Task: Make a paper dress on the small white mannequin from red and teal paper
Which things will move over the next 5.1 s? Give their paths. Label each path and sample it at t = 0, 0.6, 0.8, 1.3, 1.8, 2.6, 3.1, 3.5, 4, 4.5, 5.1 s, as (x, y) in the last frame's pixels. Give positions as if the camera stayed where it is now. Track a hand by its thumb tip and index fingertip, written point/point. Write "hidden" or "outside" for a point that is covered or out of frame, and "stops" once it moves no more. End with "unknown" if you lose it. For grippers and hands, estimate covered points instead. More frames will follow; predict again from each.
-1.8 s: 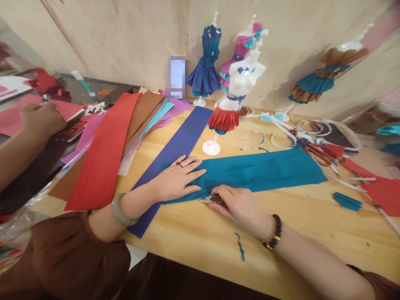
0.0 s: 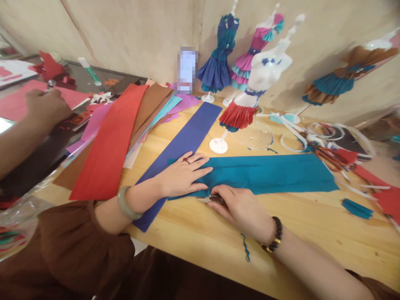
black thread snips: (212, 199) (213, 199) (212, 200) (210, 200) (210, 200) (206, 200) (204, 201) (203, 201) (201, 202) (200, 201) (197, 202)
right hand: (209, 201)/(212, 198) (209, 200)/(212, 200) (208, 202)/(211, 199) (205, 201)/(210, 199) (206, 202)/(209, 200) (201, 203)/(206, 200) (199, 204)/(205, 201) (198, 204)/(204, 200) (195, 204)/(201, 200) (194, 203)/(200, 201) (192, 205)/(198, 200)

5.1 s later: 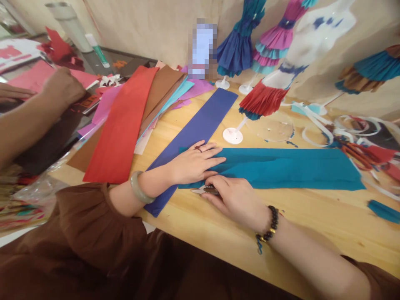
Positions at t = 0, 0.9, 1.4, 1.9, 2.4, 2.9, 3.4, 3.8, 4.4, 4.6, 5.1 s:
black thread snips: (208, 191) (204, 191) (202, 190) (199, 192) (198, 192) (197, 192) (195, 192) (193, 192) (192, 193) (193, 192) (232, 223)
right hand: (203, 193)/(208, 189) (198, 194)/(205, 189) (198, 192)/(204, 190) (195, 192)/(202, 190) (195, 192)/(201, 190) (194, 193)/(200, 190) (193, 193)/(199, 191) (191, 193)/(198, 190) (190, 193)/(197, 193) (190, 193)/(197, 192) (224, 229)/(225, 215)

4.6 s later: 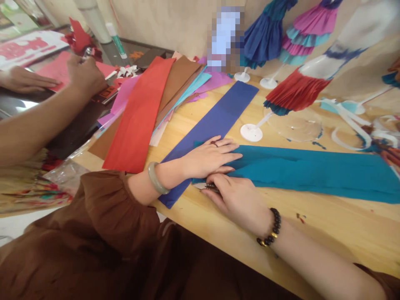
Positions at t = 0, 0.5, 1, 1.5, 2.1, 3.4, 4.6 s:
black thread snips: (209, 186) (233, 220) (328, 222) stops
long wide teal paper strip: (284, 169) (284, 169) (284, 169) (287, 165) (296, 166) outside (168, 107)
left hand: (232, 170)/(240, 156) (230, 168)/(238, 154) (227, 161)/(234, 153) (230, 165)/(237, 158) (235, 146)/(229, 138) unknown
right hand: (204, 187)/(210, 187) (239, 226)/(239, 213) (371, 228)/(356, 224) (295, 161)/(287, 150) (386, 144)/(351, 128) unknown

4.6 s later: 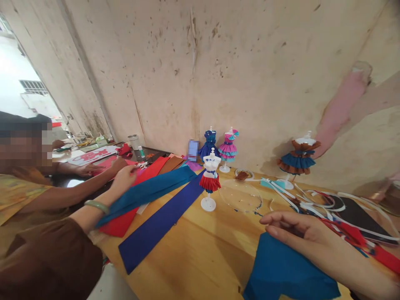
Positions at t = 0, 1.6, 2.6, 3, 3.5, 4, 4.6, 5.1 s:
long wide teal paper strip: (150, 191) (138, 190) stops
shorter teal paper strip: (284, 273) (264, 225) (273, 231) (261, 249) (266, 258) (255, 243) stops
left hand: (152, 168)/(151, 165) (225, 217)/(220, 214) unknown
right hand: (265, 226)/(259, 224) (289, 211)/(288, 218) (226, 214)/(224, 204) (224, 230)/(222, 234) (224, 242)/(220, 240) (221, 209)/(223, 187) (238, 196)/(240, 181) (284, 201)/(285, 194)

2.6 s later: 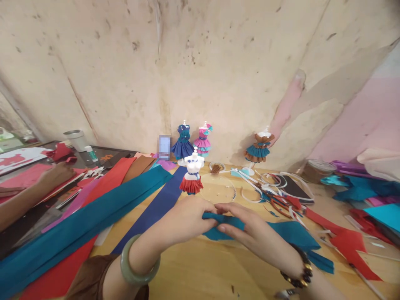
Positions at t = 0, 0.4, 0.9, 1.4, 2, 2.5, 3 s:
shorter teal paper strip: (269, 233) (255, 252) (255, 254) (247, 250) stops
right hand: (218, 223)/(212, 210) (216, 239)/(213, 243) (214, 249)/(208, 247) (207, 215)/(207, 189) (221, 196)/(221, 179) (253, 190)/(253, 183) (253, 192)/(254, 188)

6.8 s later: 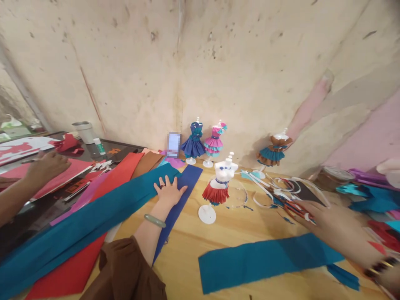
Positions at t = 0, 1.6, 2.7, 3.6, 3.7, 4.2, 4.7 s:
white tape roll: hidden (227, 164) (334, 163) (363, 185) (342, 191) (278, 204) (264, 220)

